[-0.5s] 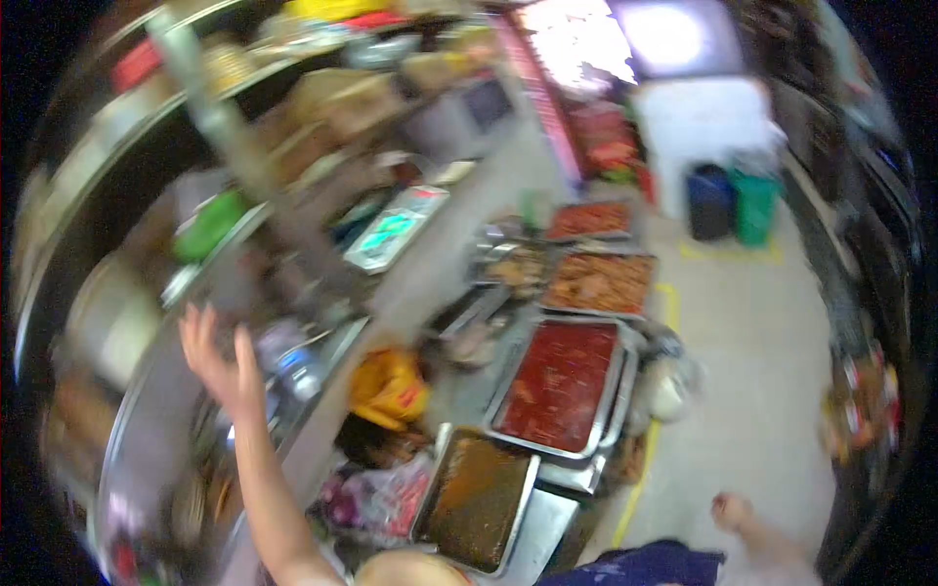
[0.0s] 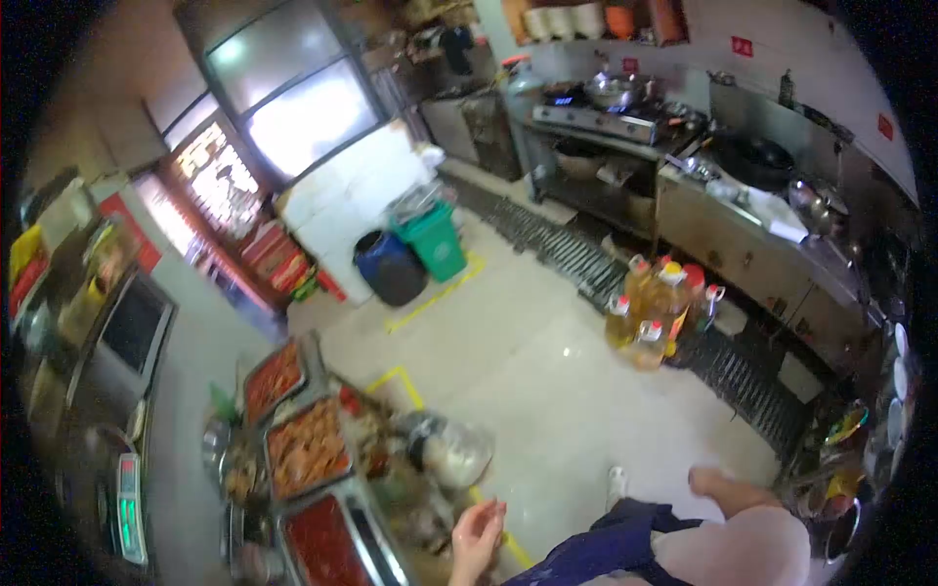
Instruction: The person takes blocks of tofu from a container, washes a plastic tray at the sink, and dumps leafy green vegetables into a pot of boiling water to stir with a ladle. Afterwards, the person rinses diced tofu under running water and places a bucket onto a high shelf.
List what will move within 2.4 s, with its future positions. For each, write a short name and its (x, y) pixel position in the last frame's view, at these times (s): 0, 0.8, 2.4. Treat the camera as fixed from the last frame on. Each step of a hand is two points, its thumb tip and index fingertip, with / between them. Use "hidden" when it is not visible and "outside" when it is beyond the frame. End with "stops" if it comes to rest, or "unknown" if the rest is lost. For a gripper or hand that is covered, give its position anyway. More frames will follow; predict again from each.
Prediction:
left hand: (496, 519)/(492, 505) (484, 248)/(478, 242) (411, 221)/(412, 228)
right hand: (695, 484)/(694, 481) (627, 326)/(632, 332) (486, 169)/(487, 170)

